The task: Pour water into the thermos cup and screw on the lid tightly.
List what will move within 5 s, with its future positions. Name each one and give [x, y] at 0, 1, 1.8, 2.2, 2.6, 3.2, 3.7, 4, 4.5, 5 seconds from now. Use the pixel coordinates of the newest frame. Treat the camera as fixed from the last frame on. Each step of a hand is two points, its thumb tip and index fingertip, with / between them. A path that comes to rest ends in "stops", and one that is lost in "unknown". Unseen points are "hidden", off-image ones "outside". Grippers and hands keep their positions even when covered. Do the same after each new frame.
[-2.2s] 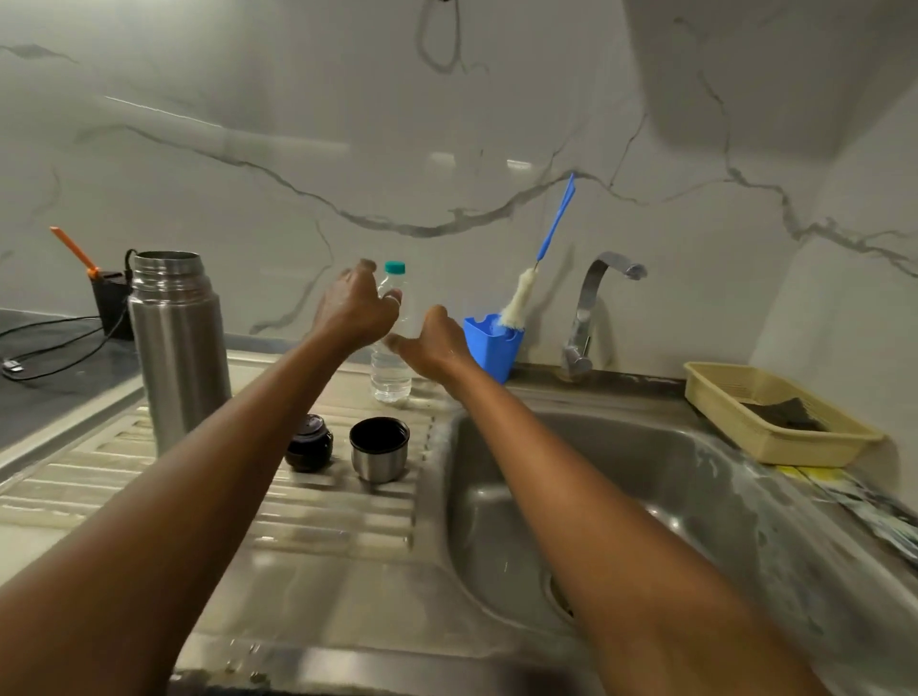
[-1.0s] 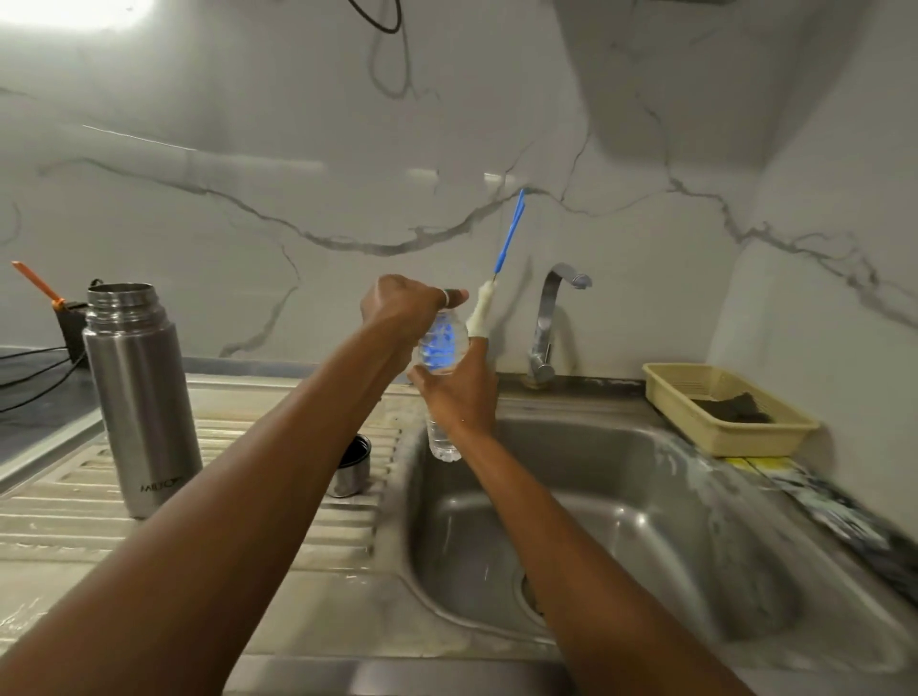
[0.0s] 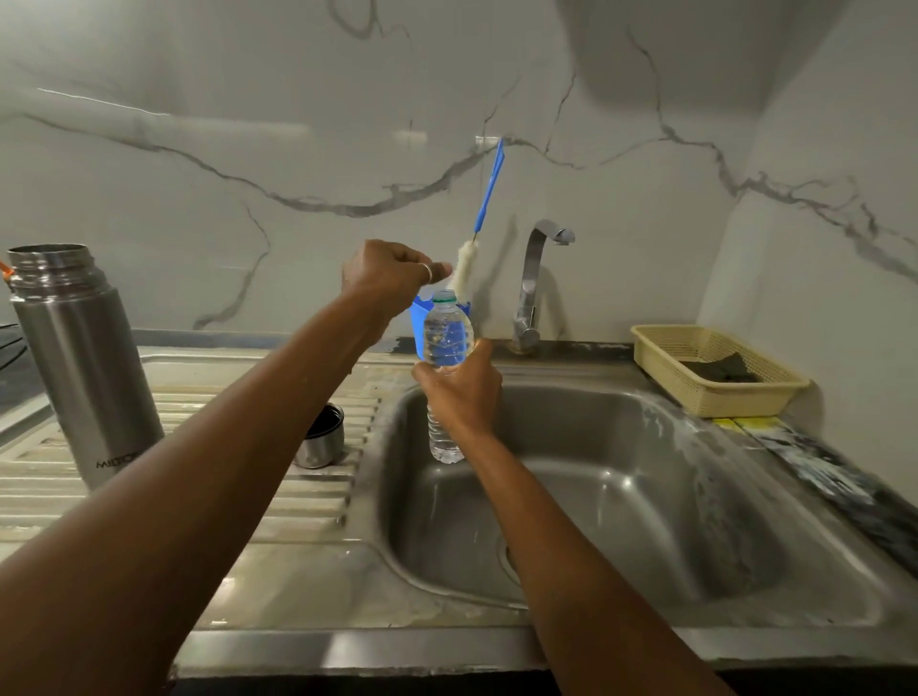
clear plastic water bottle: [448, 376] [448, 385] [452, 393] [442, 411] [439, 404] [591, 366] [636, 408] [619, 421] [638, 370] [617, 343]
steel thermos flask: [86, 370] [86, 370] [86, 370] [86, 370] [102, 368] [268, 206] [496, 360] [494, 432] [478, 441] [481, 449]
left hand: [451, 265]/[433, 274] [351, 373]/[347, 375] [238, 354]/[206, 333] [162, 377]/[35, 356] [148, 366]/[51, 346] [329, 224]/[234, 160] [537, 387]/[482, 328] [525, 455]/[485, 405] [507, 461]/[476, 406] [513, 471]/[487, 415]
right hand: [420, 362]/[459, 348] [423, 376]/[454, 360] [408, 380]/[455, 360] [394, 402]/[437, 382] [400, 392]/[441, 377] [549, 341]/[604, 321] [601, 393]/[642, 362] [582, 425]/[608, 388] [624, 383]/[597, 339] [598, 348]/[559, 332]

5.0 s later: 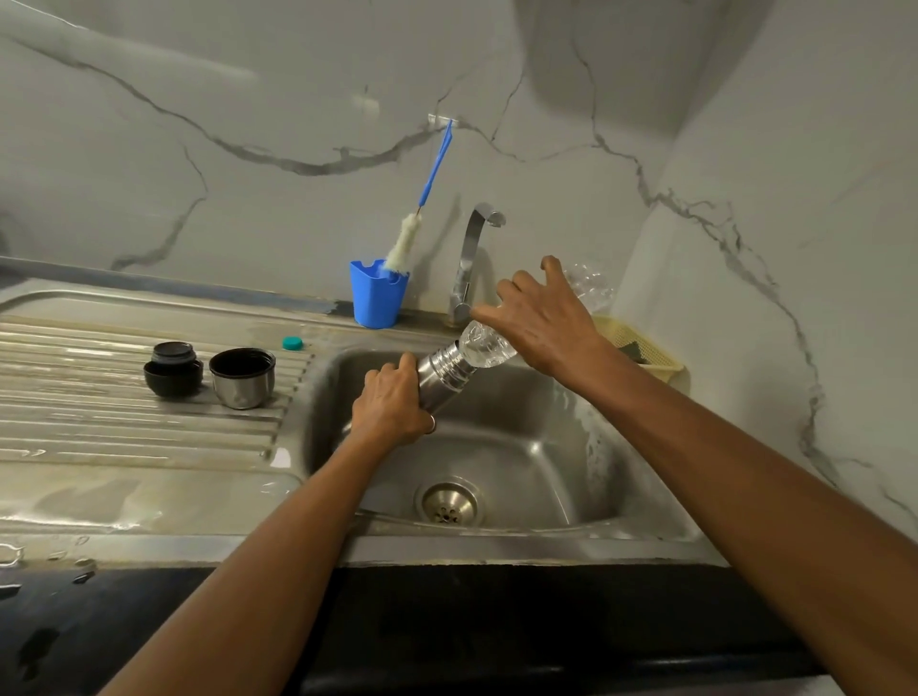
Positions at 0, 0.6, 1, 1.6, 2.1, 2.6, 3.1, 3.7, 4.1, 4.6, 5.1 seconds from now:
clear plastic water bottle: [531, 316] [524, 307] [524, 303] [534, 300] [530, 294] [530, 294] [530, 290] [532, 283] [534, 277] [527, 272] [531, 338]
right hand: [514, 318]/[483, 301] [504, 322]/[473, 296] [501, 321]/[473, 294] [514, 314]/[485, 292] [509, 313]/[480, 290] [509, 312]/[481, 291] [510, 313]/[482, 288] [512, 305]/[485, 282] [514, 296]/[488, 275] [510, 288]/[480, 271] [507, 370]/[524, 316]

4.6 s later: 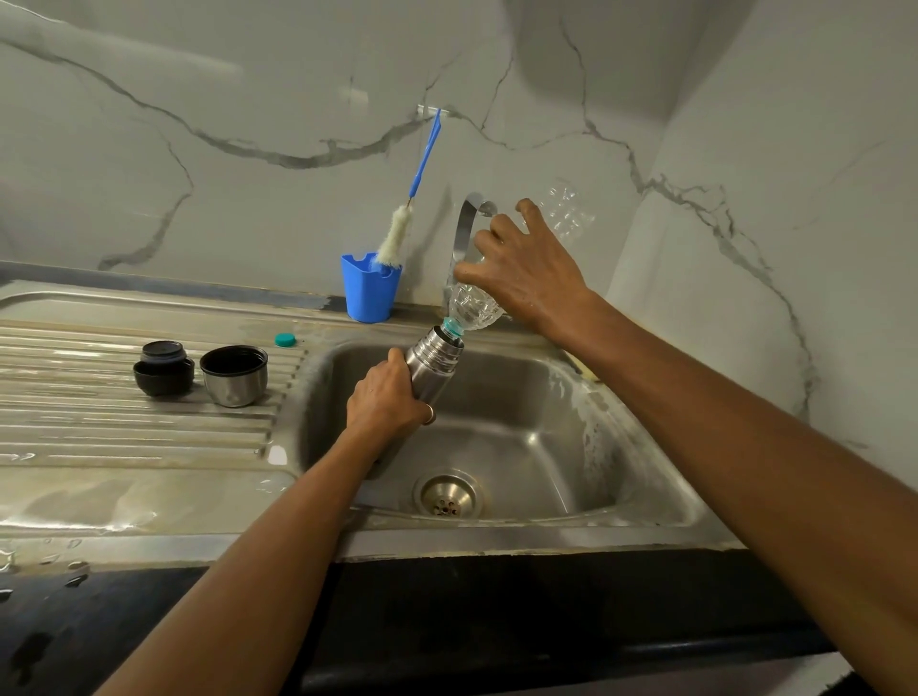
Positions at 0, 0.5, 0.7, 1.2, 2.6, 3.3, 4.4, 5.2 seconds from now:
clear plastic water bottle: [519, 261] [526, 328] [509, 380] [489, 385] [252, 239] [229, 268] stops
steel thermos flask: [406, 396] [403, 395] [401, 395] [404, 383] [118, 242] [97, 265] [77, 253] [392, 344]
black thermos stopper: [163, 369] [163, 369] [163, 369] [163, 369] [163, 369] [163, 369] [175, 235] [466, 253]
left hand: [432, 412]/[407, 369] [429, 408]/[401, 369] [427, 405]/[397, 368] [430, 384]/[398, 354] [179, 218]/[119, 190] [147, 243]/[101, 221] [131, 227]/[77, 203] [427, 338]/[381, 302]
right hand: [502, 278]/[472, 261] [501, 361]/[518, 306] [473, 390]/[489, 374] [456, 388]/[475, 372] [218, 231]/[291, 217] [193, 276]/[267, 241] [175, 278]/[181, 240] [455, 274]/[480, 241]

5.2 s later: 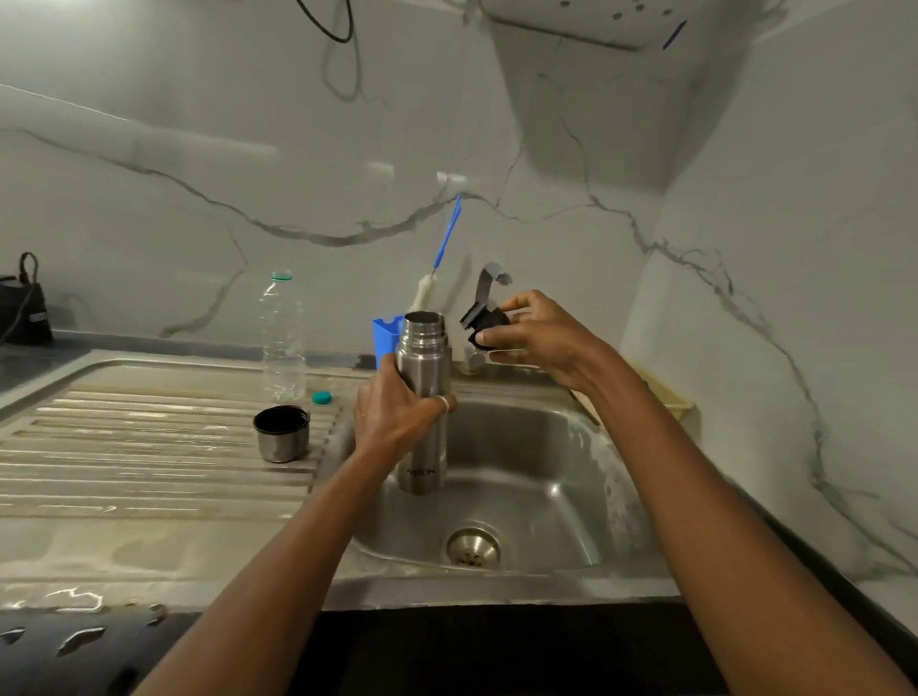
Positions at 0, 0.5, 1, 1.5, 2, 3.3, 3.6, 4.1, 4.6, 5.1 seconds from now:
steel thermos flask: [422, 403] [429, 438] [432, 441] [434, 443] [434, 444] [437, 445] [434, 446] [435, 446] [443, 449] [450, 451]
black thermos stopper: [486, 324] [462, 345] [451, 369] [453, 375] [450, 370] [455, 378] [453, 373] [450, 368] hidden hidden
left hand: [453, 397]/[412, 366] [456, 439]/[426, 410] [460, 441]/[431, 406] [461, 441]/[433, 406] [463, 441]/[432, 406] [464, 442]/[435, 408] [463, 442]/[433, 408] [465, 443]/[434, 407] [475, 447]/[444, 407] [482, 454]/[456, 411]
right hand: [477, 341]/[498, 310] [474, 366]/[450, 330] [461, 387]/[434, 356] [435, 362]/[448, 352] [461, 382]/[427, 360] [427, 353]/[461, 367] [441, 377]/[442, 361] [429, 372]/[447, 364] [440, 343]/[473, 364] [434, 366]/[467, 373]

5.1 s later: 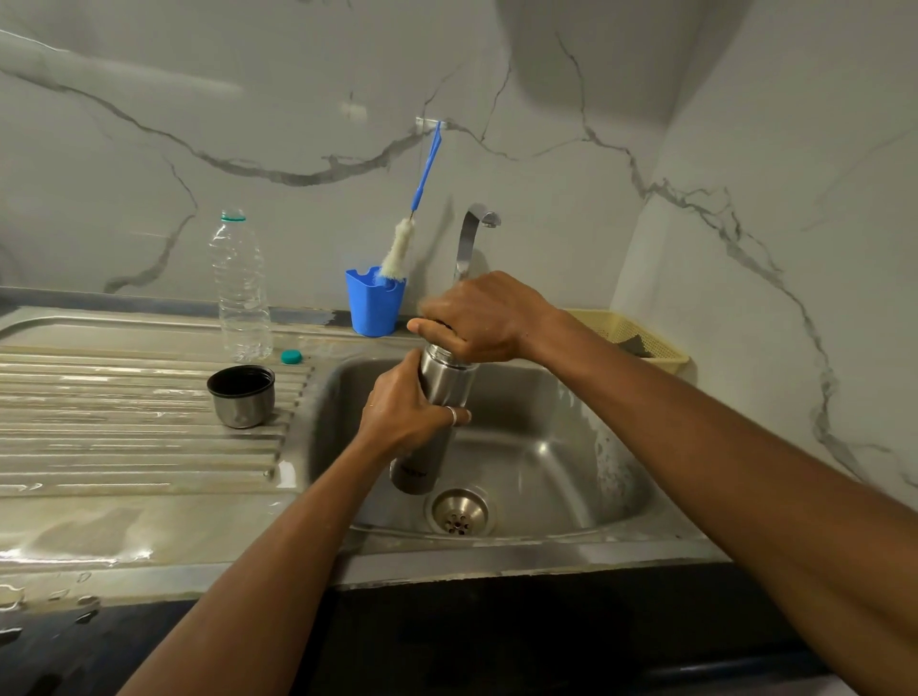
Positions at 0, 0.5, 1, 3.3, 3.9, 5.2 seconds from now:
steel thermos cup lid: [241, 396] [241, 396] [241, 396] [335, 277] [458, 300] [452, 336]
left hand: [468, 414]/[438, 369] [459, 405]/[427, 368] [464, 407]/[429, 366] [444, 403]/[421, 359] [462, 405]/[426, 358] [467, 407]/[433, 359]
right hand: [412, 317]/[451, 326] [398, 300]/[454, 321] [421, 295]/[457, 323] [299, 287]/[345, 249] [460, 316]/[438, 277] [414, 310]/[458, 317]

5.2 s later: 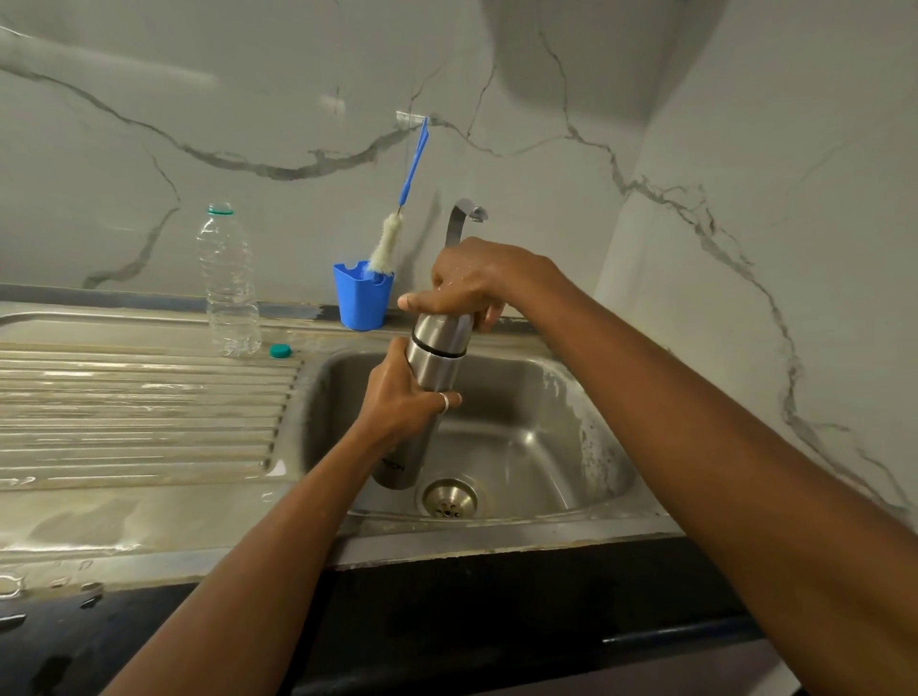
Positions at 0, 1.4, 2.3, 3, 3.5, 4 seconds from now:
steel thermos flask: [417, 406] [417, 409] [421, 406] [413, 400] [425, 380] [431, 330]
steel thermos cup lid: [443, 327] [443, 331] [436, 321] [427, 319] [436, 278] [440, 183]
left hand: [457, 396]/[424, 350] [459, 400]/[425, 355] [457, 394]/[430, 340] [449, 387]/[418, 345] [465, 358]/[423, 317] [490, 297]/[424, 240]
right hand: [406, 301]/[448, 309] [409, 296]/[452, 309] [401, 320]/[412, 283] [407, 284]/[436, 308] [484, 214]/[483, 278] [406, 398]/[420, 343]

